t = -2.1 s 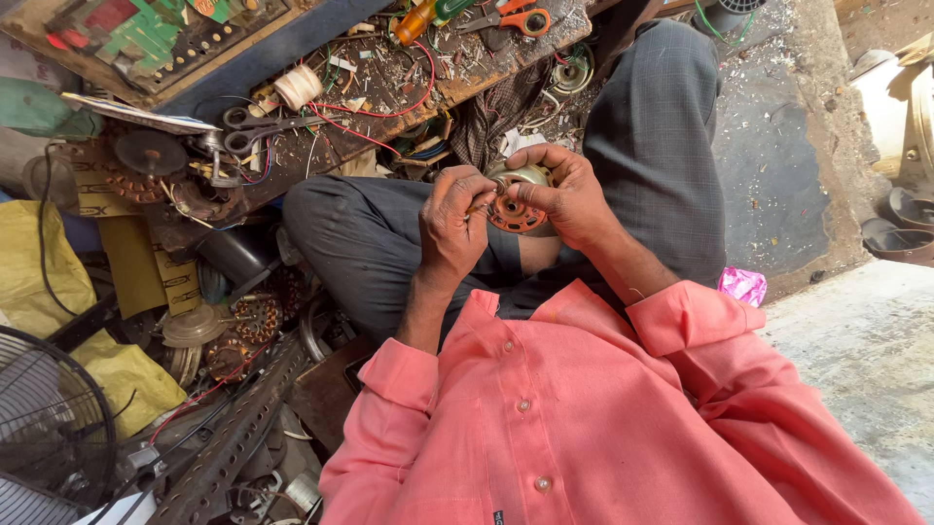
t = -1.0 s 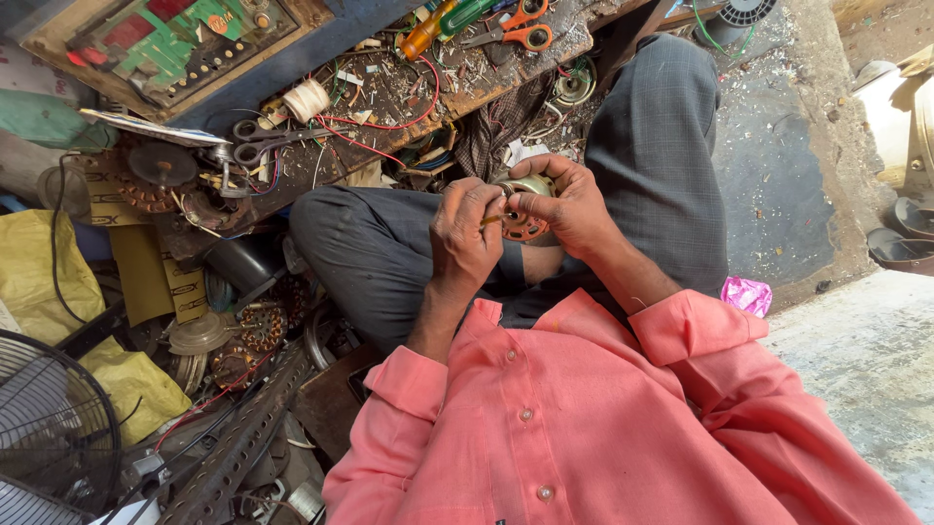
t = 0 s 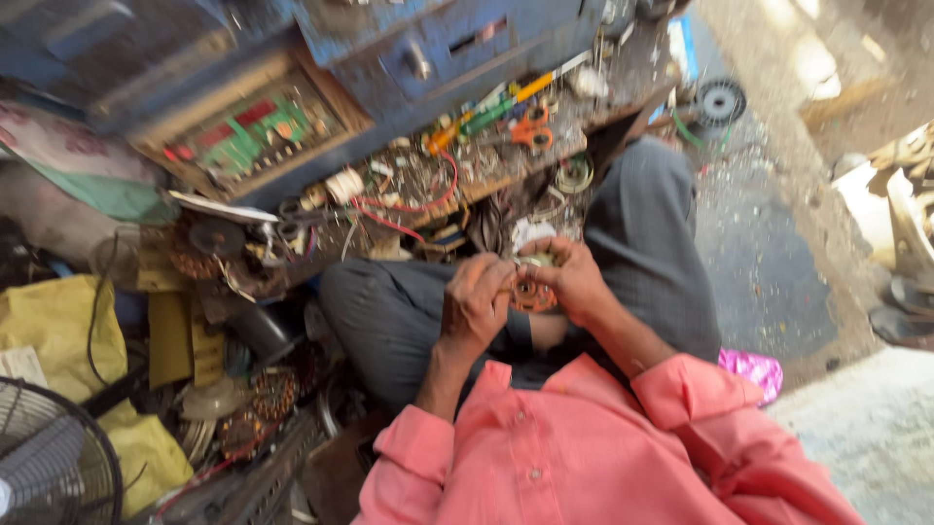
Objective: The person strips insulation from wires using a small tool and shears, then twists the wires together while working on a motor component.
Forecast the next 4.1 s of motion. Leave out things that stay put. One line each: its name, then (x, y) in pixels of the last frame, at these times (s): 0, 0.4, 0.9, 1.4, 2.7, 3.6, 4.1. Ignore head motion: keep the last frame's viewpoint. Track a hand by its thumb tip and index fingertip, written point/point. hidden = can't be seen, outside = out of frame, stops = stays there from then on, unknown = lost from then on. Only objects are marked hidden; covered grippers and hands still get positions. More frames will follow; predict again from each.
small yellow-handled screwdriver: hidden hidden hidden (465, 300) (489, 258) hidden hidden
left hand: (511, 274)/(511, 259) (513, 274)/(510, 268) (508, 277)/(512, 269) (494, 291)/(493, 283) (509, 263)/(497, 252) (512, 275)/(515, 268) (513, 268)/(515, 262)

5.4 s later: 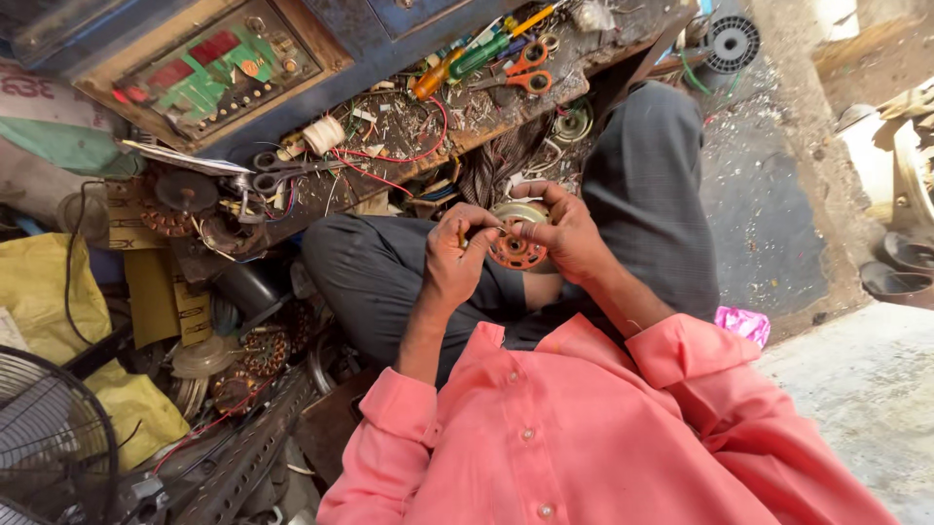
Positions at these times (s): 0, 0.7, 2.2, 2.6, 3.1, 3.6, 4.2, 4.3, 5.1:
small yellow-handled screwdriver: (463, 235) (469, 234) (488, 218) hidden hidden hidden hidden hidden hidden
left hand: (491, 230)/(489, 226) (498, 231)/(495, 227) (510, 220)/(495, 208) (505, 222)/(504, 209) stops
right hand: (516, 231)/(517, 195) (514, 238)/(516, 201) (519, 218)/(520, 197) (520, 217)/(521, 196) stops

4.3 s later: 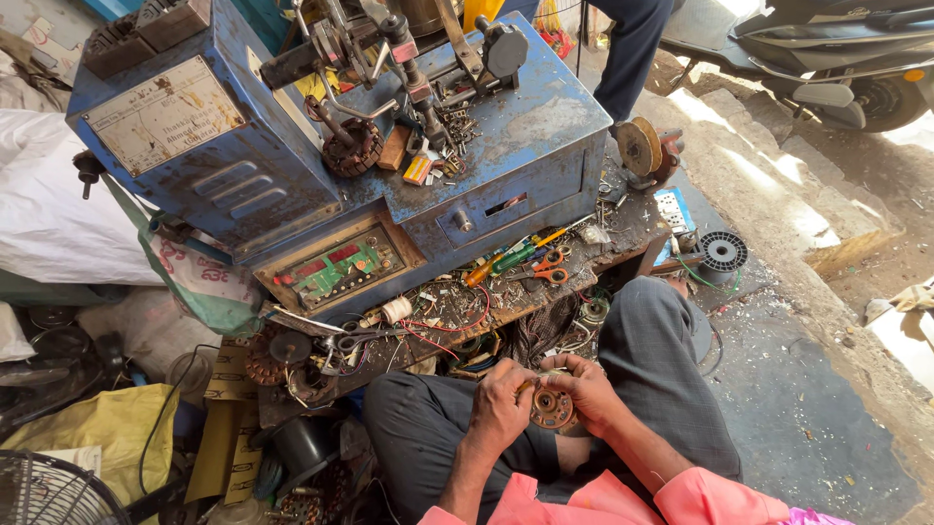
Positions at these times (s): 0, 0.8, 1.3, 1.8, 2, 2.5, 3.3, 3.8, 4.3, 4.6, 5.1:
left hand: (532, 385)/(531, 375) (534, 383)/(528, 375) (529, 383)/(530, 376) (517, 426)/(502, 408) (514, 418)/(508, 405) (514, 421)/(511, 405) (517, 413)/(505, 389) (510, 422)/(502, 412) (515, 424)/(513, 421) (519, 426)/(515, 415) (520, 426)/(506, 410)
right hand: (546, 380)/(543, 365) (547, 377)/(544, 364) (546, 377)/(543, 364) (549, 385)/(548, 368) (550, 389)/(550, 373) (549, 392)/(550, 376) (546, 407)/(548, 388) stops

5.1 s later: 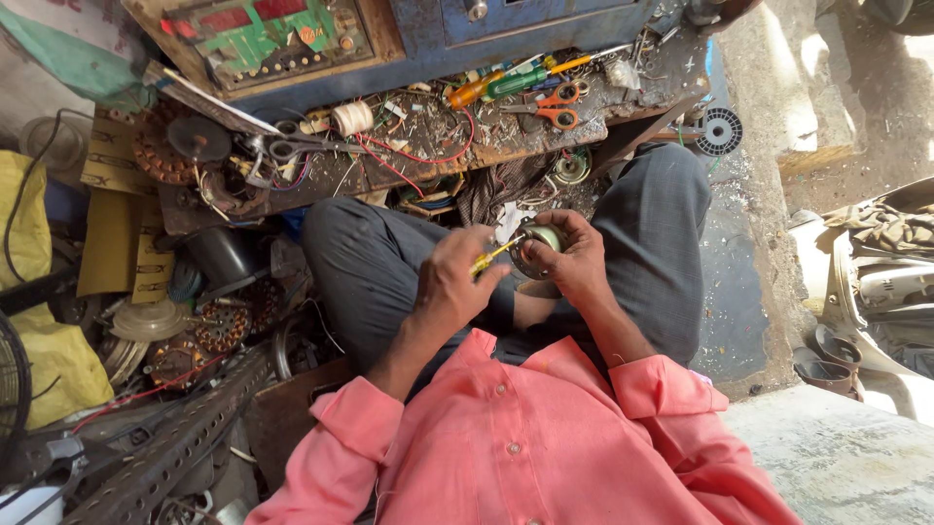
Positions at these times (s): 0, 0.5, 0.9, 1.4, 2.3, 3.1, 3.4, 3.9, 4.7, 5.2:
small yellow-handled screwdriver: (490, 258) (491, 253) (508, 243) (517, 245) (511, 245) (504, 233) (516, 223) (496, 224) (500, 242) (508, 233)
left hand: (495, 261)/(482, 240) (496, 257)/(483, 218) (506, 246)/(484, 204) (506, 252)/(498, 219) (509, 251)/(501, 212) (515, 241)/(505, 219) (525, 234)/(520, 214) (515, 219)/(502, 200) (493, 256)/(493, 241) (494, 265)/(501, 245)
right hand: (527, 245)/(537, 223) (528, 242)/(539, 217) (537, 237)/(545, 212) (540, 230)/(548, 209) (532, 229)/(543, 208) (540, 224)/(541, 206) (537, 225)/(536, 212) (550, 213)/(544, 201) (530, 227)/(537, 207) (528, 242)/(538, 217)

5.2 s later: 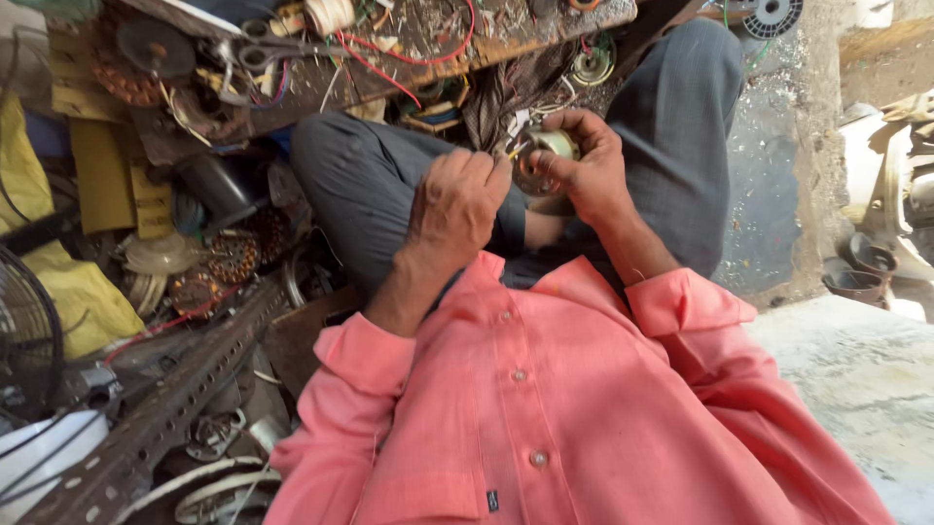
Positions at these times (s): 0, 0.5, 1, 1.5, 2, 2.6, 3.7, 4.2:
round metal motor component with copper-colored face: (544, 162) (533, 195) (543, 192) (551, 192) (559, 182) (555, 184) (546, 194) (539, 193)
small yellow-handled screwdriver: (512, 152) (495, 167) (507, 162) (518, 153) (527, 154) (525, 178) (515, 187) (512, 184)
left hand: (498, 190)/(505, 166) (514, 164)/(507, 139) (527, 171)/(521, 160) (536, 164)/(534, 152) (528, 167)/(528, 138) (511, 193)/(515, 173) (502, 191)/(503, 176) (500, 207)/(500, 182)
right hand: (537, 163)/(548, 135) (553, 153)/(539, 141) (558, 163)/(549, 151) (553, 165)/(552, 140) (563, 155)/(564, 139) (561, 160)/(563, 138) (546, 168)/(551, 141) (544, 178)/(549, 153)

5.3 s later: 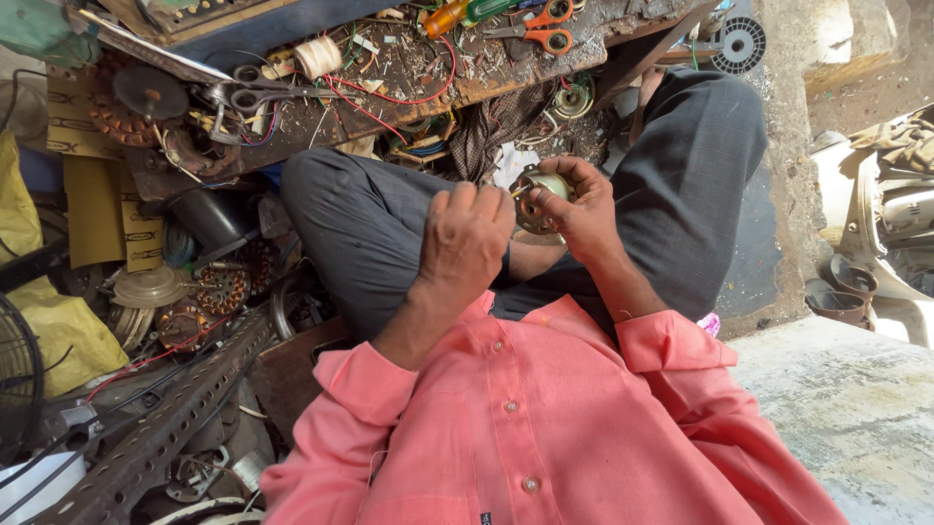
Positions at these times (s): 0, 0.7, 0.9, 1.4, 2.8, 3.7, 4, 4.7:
small yellow-handled screwdriver: (517, 193) (473, 188) (499, 187) (500, 185) (513, 212) hidden hidden (519, 212)
left hand: (501, 222)/(503, 203) (499, 197)/(485, 184) (514, 193)/(513, 184) (514, 197)/(519, 186) (512, 227)/(505, 211) (523, 230)/(530, 214) (533, 240)/(537, 221) (513, 235)/(505, 222)

